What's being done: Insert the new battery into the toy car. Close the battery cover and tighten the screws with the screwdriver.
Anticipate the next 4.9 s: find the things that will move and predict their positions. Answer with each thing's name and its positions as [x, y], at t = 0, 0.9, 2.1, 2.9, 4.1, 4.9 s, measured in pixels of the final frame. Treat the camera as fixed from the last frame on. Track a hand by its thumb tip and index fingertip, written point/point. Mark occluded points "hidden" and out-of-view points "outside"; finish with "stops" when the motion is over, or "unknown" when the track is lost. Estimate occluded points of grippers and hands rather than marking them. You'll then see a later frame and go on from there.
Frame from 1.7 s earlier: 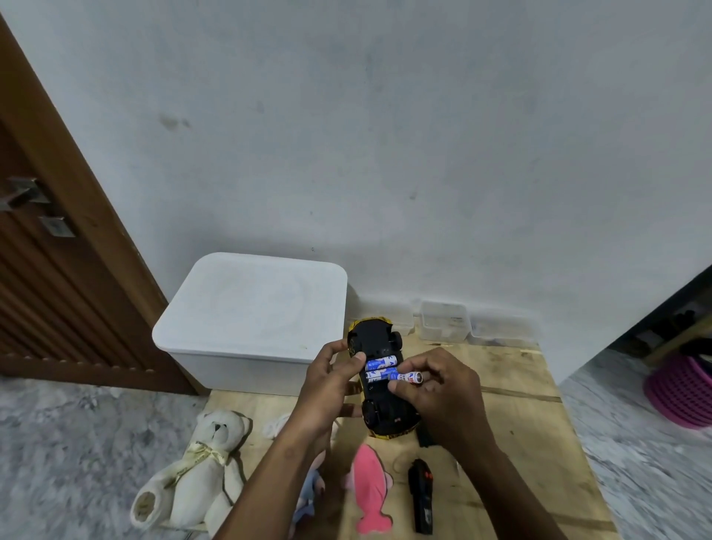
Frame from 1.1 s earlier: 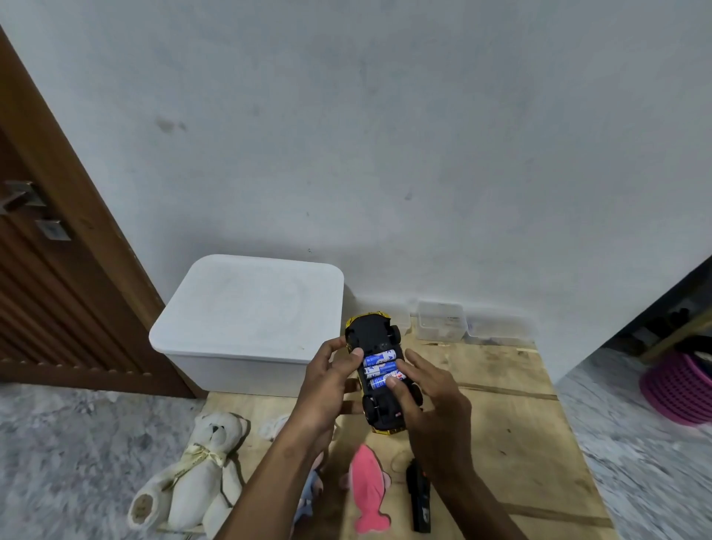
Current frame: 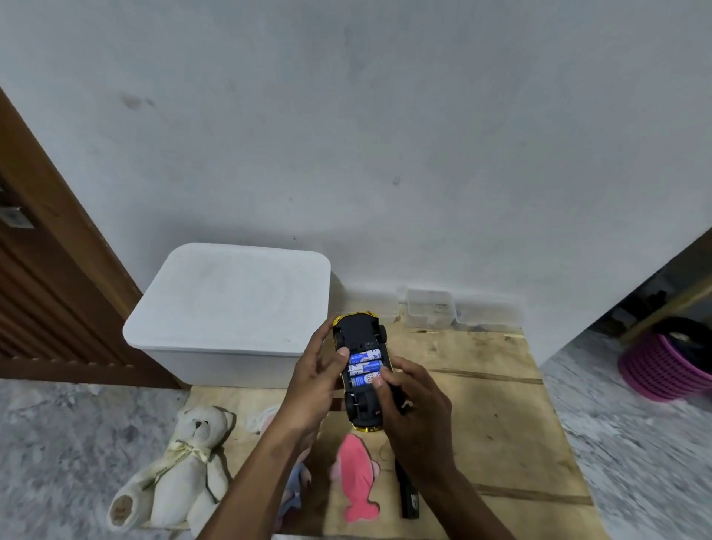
gold toy car: [365, 371] [360, 383] [370, 388] [373, 391] [387, 396] [379, 391]
blue and white battery: [365, 380] [362, 390] [371, 397] hidden hidden hidden
black battery cover: hidden [414, 416] [392, 375] [376, 387] [388, 393] [379, 391]
left hand: [347, 348]/[346, 318] [339, 360]/[333, 327] [349, 356]/[353, 330] [351, 359]/[354, 332] [366, 367]/[364, 339] [368, 368]/[353, 332]
right hand: [381, 381]/[380, 376] [417, 423]/[411, 398] [407, 361]/[400, 353] [385, 367]/[373, 362] [400, 371]/[399, 366] [389, 369]/[390, 360]

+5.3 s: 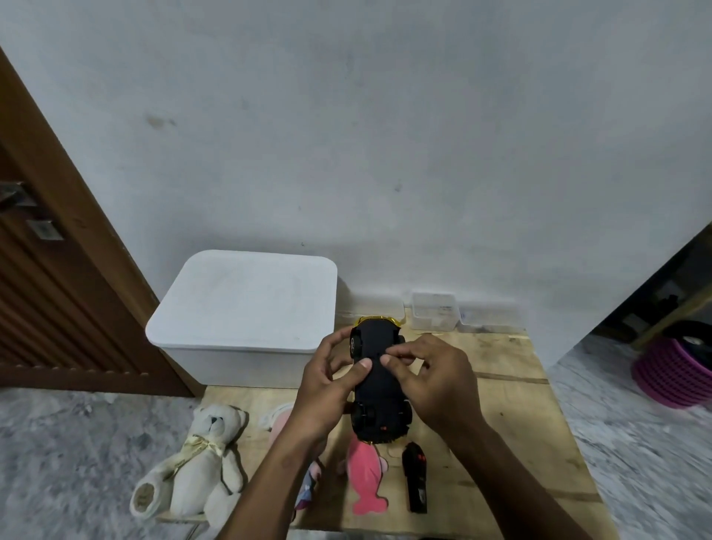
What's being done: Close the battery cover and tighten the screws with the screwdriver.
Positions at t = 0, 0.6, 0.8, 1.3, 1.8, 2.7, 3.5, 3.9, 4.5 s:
clear-handled screwdriver: [450, 431] [450, 431] [450, 431] [443, 402] [447, 376] [403, 294] [411, 297] [406, 302] [391, 304]
left hand: [369, 359]/[356, 328] [365, 361]/[355, 331] [361, 363]/[353, 334] [361, 360]/[353, 325] [362, 359]/[353, 319] [359, 359]/[379, 349] stops
right hand: [386, 356]/[387, 349] [387, 361]/[387, 354] [422, 347]/[419, 342] [438, 415]/[446, 395] [445, 390]/[455, 360] [409, 318]/[439, 271] [410, 324]/[444, 278] [405, 332]/[433, 285] [397, 331]/[424, 293]

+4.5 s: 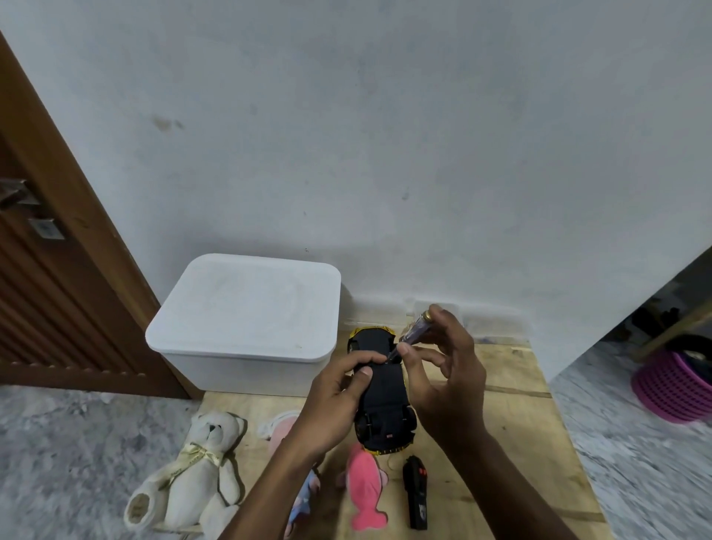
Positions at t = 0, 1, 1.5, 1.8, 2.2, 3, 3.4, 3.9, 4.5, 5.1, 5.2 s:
gold toy car: [382, 390] [368, 386] [366, 387] [368, 388] [365, 387] [363, 386] [360, 386] [356, 384] stops
black battery cover: [385, 384] [371, 382] [371, 384] [371, 386] [369, 384] [367, 382] [364, 383] [360, 381] stops
clear-handled screwdriver: [411, 333] [394, 337] [395, 341] [399, 338] [397, 340] [384, 338] [381, 335] stops
left hand: [365, 366]/[383, 359] [353, 364]/[362, 338] [351, 364]/[360, 339] [354, 366]/[361, 339] [352, 365]/[360, 338] [348, 365]/[358, 339] [344, 365]/[354, 340] [340, 364]/[350, 339] stops
right hand: [404, 346]/[433, 309] [397, 341]/[406, 315] [395, 348]/[412, 317] [397, 343]/[415, 315] [401, 345]/[414, 314] [389, 344]/[394, 315] [387, 341]/[393, 311] [382, 338]/[396, 306] [384, 339]/[403, 308] [382, 342]/[395, 314] [380, 339]/[401, 310]

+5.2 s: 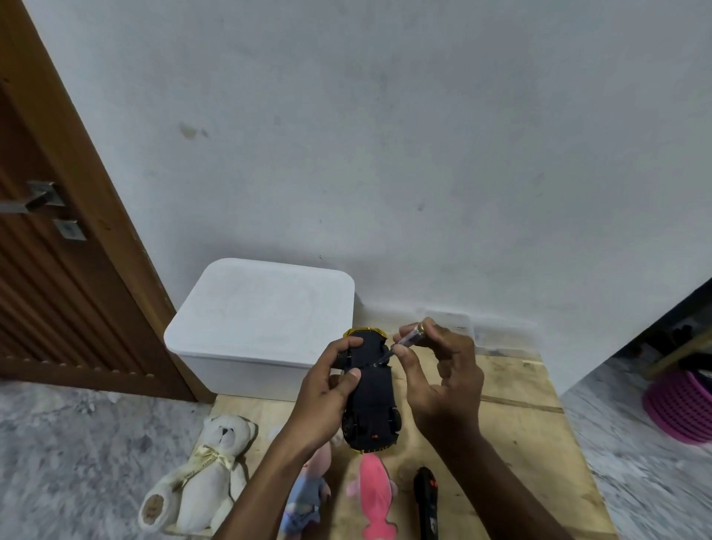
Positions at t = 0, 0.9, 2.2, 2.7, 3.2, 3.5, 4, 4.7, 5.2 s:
gold toy car: [370, 390] [371, 390] [377, 391] [372, 384] [361, 392] [362, 405] [371, 409] [394, 405] [388, 416]
clear-handled screwdriver: [403, 342] [411, 346] [419, 343] [460, 343] [466, 345] [469, 346] [479, 348] [506, 355] [497, 358]
left hand: [355, 369]/[365, 343] [356, 370]/[367, 343] [367, 379]/[375, 345] [375, 380]/[357, 331] [378, 381]/[366, 341] [390, 389]/[368, 342] [396, 383]/[381, 346] [412, 386]/[398, 352] [410, 391]/[392, 366]
right hand: [400, 349]/[422, 321] [408, 352]/[433, 321] [415, 348]/[445, 314] [461, 340]/[498, 313] [468, 341]/[506, 315] [472, 341]/[510, 315] [480, 344]/[520, 317] [509, 349]/[544, 325] [501, 355]/[521, 329]

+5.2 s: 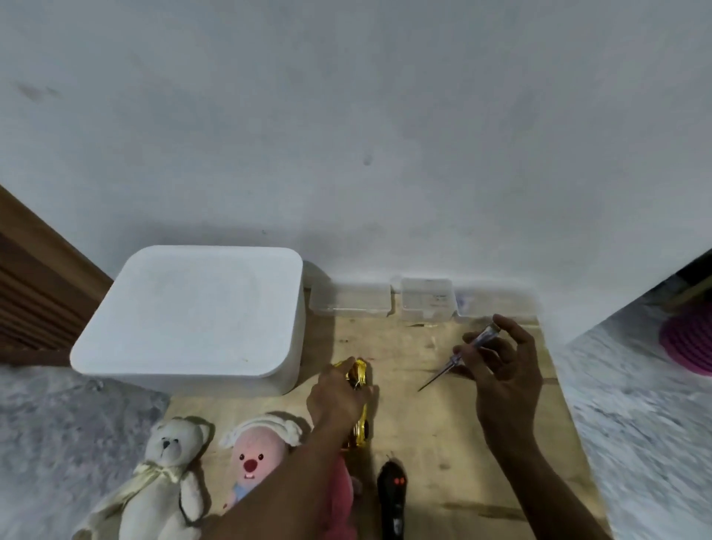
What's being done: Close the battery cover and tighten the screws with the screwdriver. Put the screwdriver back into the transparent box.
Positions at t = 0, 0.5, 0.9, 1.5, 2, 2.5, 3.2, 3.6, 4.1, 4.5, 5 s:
clear-handled screwdriver: [461, 356] [448, 356] [423, 311] [366, 300] [365, 297] [388, 319] [373, 292] hidden hidden hidden hidden
long transparent box with lid: [350, 298] [350, 298] [350, 298] [350, 298] [355, 293] [364, 289] [363, 290] [361, 296] [359, 298] stops
left hand: [374, 382]/[355, 352] [381, 377]/[355, 351] [364, 342]/[346, 321] [332, 321]/[337, 294] [334, 300]/[338, 283] [336, 281]/[341, 274] [335, 288]/[343, 274] [338, 307]/[343, 288] [332, 320]/[341, 287] [360, 303]/[351, 281] [301, 264]/[295, 252]
right hand: [467, 350]/[491, 318] [447, 354]/[469, 325] [416, 313]/[416, 298] [366, 311]/[366, 293] [370, 306]/[363, 287] [377, 312]/[377, 301] [385, 292]/[383, 284] [378, 306]/[370, 289] [380, 312]/[367, 300] [388, 309]/[385, 292] [360, 313]/[361, 288]

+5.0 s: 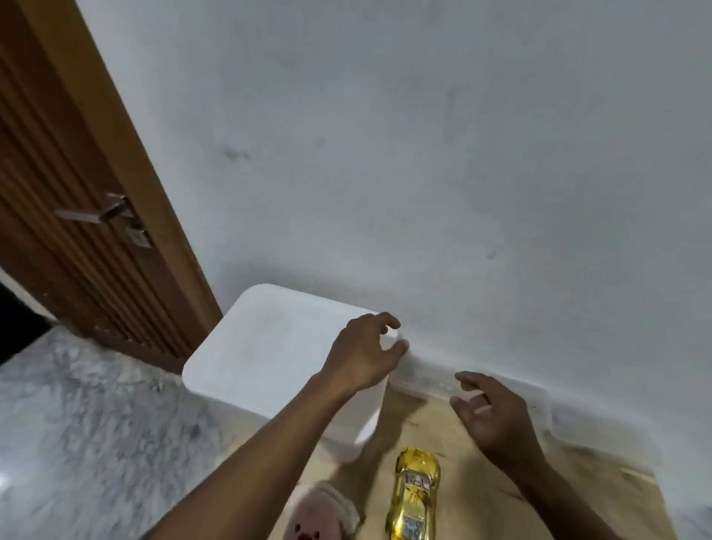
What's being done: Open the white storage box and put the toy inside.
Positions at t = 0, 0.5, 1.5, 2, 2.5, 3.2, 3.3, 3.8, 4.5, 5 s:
white storage box lid: [289, 356] [307, 362] [362, 355] [594, 524] outside outside stops
white teddy bear: [209, 502] [209, 502] [209, 502] [209, 502] [209, 502] [209, 502] [209, 502] [224, 524] [182, 498] [281, 339]
pink plush in blue outfit: [317, 518] [317, 518] [317, 518] [317, 518] [317, 518] [317, 518] [317, 518] outside [254, 513] [326, 357]
left hand: [406, 340]/[399, 326] [236, 330]/[225, 316] [291, 302]/[278, 302] [511, 457]/[480, 444] [532, 512]/[481, 477] [458, 498]/[450, 480] [409, 503]/[403, 486] [239, 509]/[226, 463] [183, 479]/[143, 430] [287, 327]/[277, 288]
right hand: [452, 406]/[457, 378] [359, 365]/[386, 344] [439, 353]/[470, 342] outside outside outside outside outside/[324, 495] outside/[256, 447] [297, 360]/[333, 325]

